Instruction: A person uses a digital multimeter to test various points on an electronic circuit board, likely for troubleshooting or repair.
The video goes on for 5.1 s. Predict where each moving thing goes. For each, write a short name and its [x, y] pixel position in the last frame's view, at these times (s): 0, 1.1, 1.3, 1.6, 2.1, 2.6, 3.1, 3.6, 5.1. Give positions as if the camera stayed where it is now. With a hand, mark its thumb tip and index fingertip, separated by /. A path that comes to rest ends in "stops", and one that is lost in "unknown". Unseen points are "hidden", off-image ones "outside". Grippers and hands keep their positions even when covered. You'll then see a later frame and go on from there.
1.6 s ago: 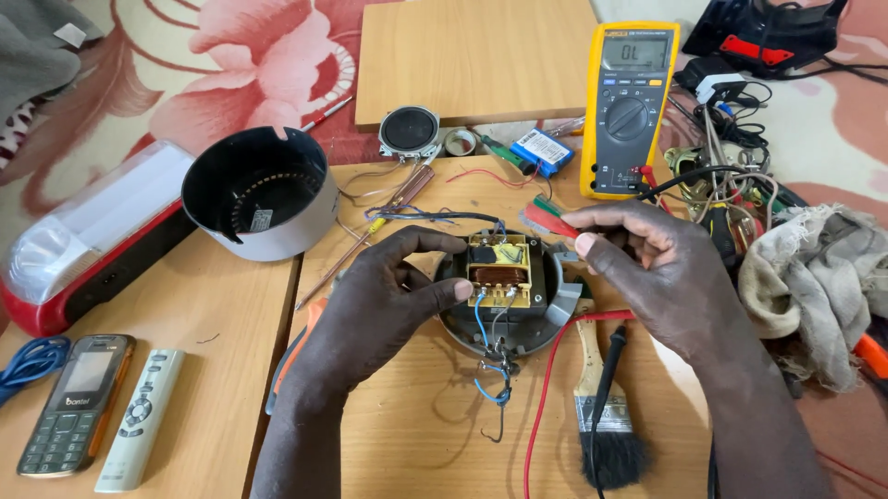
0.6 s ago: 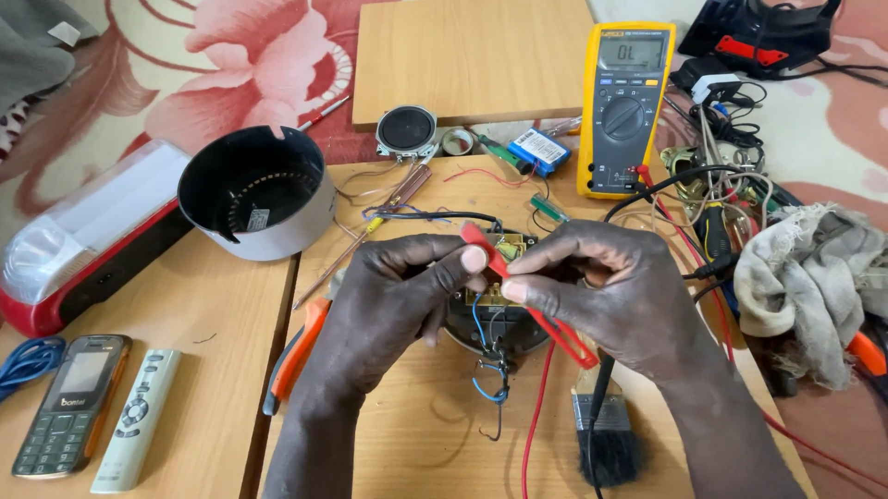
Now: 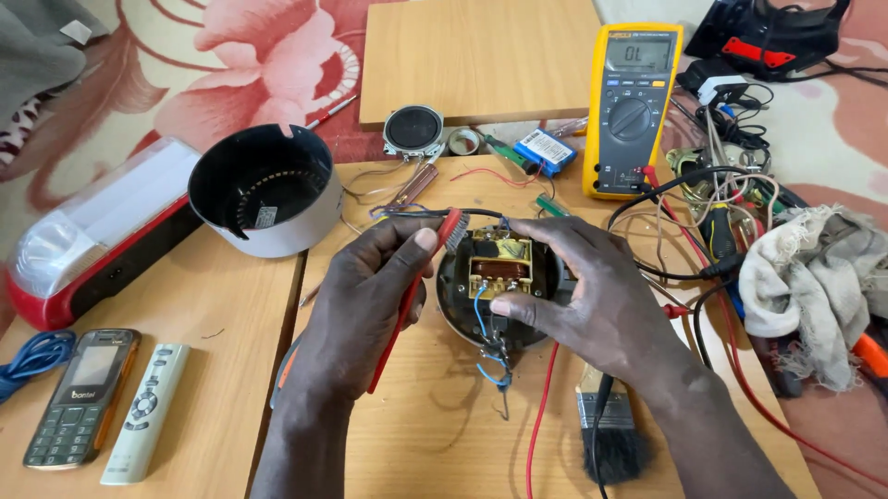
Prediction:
small red brush: [413, 288] [448, 271] [461, 243] [468, 223] [440, 271] [400, 283] [377, 285] [405, 283] [387, 278]
left hand: [423, 240]/[441, 240] [438, 287]/[447, 262] [448, 251]/[457, 229] [457, 236]/[464, 214] [430, 288]/[437, 271] [428, 271]/[438, 260] [424, 284]/[427, 283] [445, 293]/[432, 292] [410, 261]/[411, 286]
right hand: [494, 314]/[511, 229] [484, 297]/[512, 219] [487, 297]/[513, 218] [484, 306]/[512, 217] [484, 304]/[511, 218] [487, 305]/[512, 216] [485, 305]/[512, 217] [488, 304]/[513, 217] [543, 237]/[513, 218]

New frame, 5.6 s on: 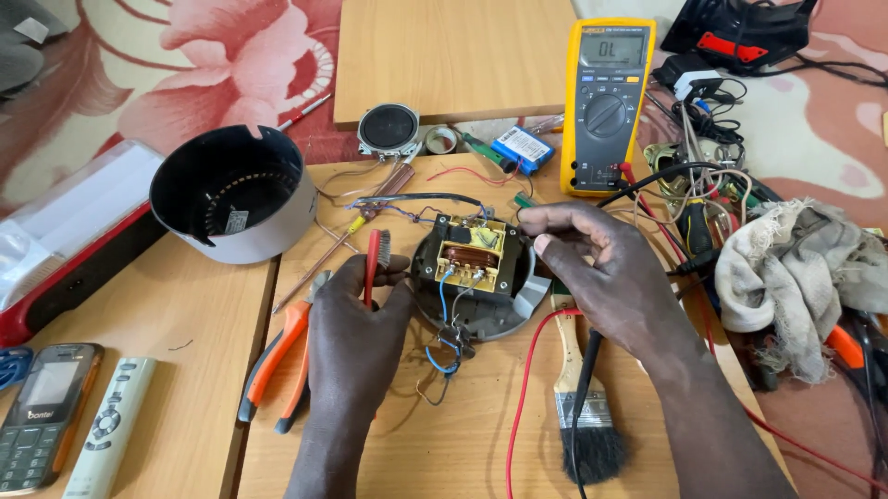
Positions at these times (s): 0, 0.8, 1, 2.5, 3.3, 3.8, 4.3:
left hand: [404, 290]/[400, 268] [409, 279]/[409, 273] [409, 279]/[409, 272] [427, 269]/[421, 259] [424, 266]/[419, 259] stops
right hand: [544, 250]/[527, 222] [515, 313]/[521, 294] [522, 320]/[511, 301] [534, 267]/[510, 221] [525, 270]/[490, 233] [480, 283]/[494, 223] [488, 280]/[492, 225]

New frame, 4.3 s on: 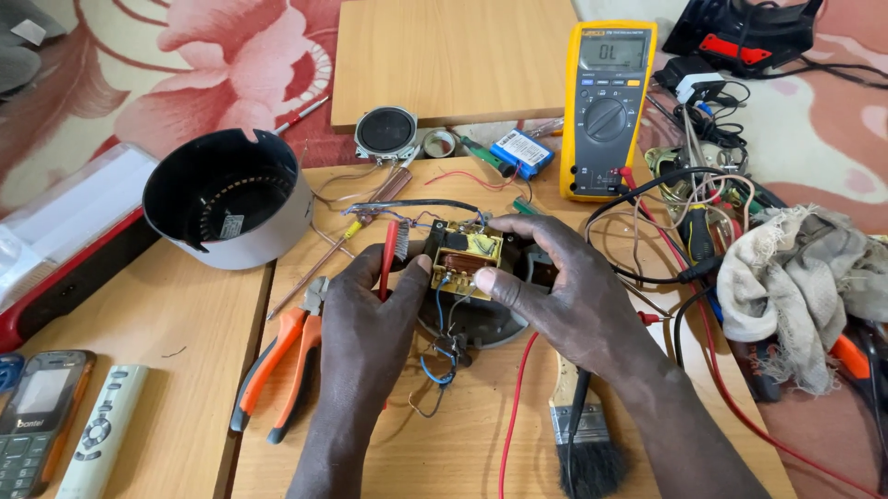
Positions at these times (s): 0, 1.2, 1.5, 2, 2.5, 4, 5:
small red brush: [384, 286] [352, 279] [370, 268] [393, 263] [389, 268] stops
motor assembly with yellow coil on round metal base: [470, 270] [461, 267] [458, 262] [457, 257] [458, 256] [480, 256] [479, 254]
left hand: [422, 264]/[419, 256] [417, 255]/[389, 224] [408, 249]/[416, 232] [458, 267]/[399, 230] [426, 254]/[410, 230] [473, 270]/[439, 261] [474, 272]/[431, 241]
right hand: [487, 283]/[492, 227] [485, 328]/[494, 217] [493, 323]/[491, 217] [496, 320]/[491, 216] [493, 320]/[491, 216] [482, 313]/[516, 229] [487, 317]/[508, 248]

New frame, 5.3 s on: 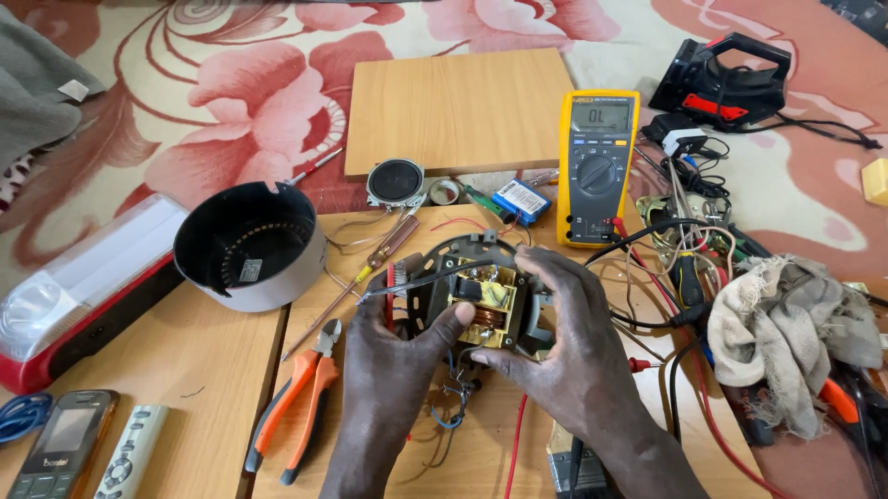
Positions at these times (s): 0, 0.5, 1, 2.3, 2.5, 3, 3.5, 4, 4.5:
left hand: [469, 318]/[421, 264] [452, 335]/[438, 286] [459, 327]/[438, 287] [470, 344]/[447, 292] [468, 345]/[452, 312] [470, 345]/[444, 289] [454, 324]/[431, 275] [452, 334]/[425, 274] [459, 338]/[436, 292]
right hand: [478, 366]/[525, 255] [484, 365]/[496, 276] [481, 363]/[493, 279] [481, 368]/[492, 278] [485, 367]/[493, 276] [482, 366]/[492, 275] [492, 359]/[487, 280] [492, 356]/[483, 282] [494, 352]/[483, 279]

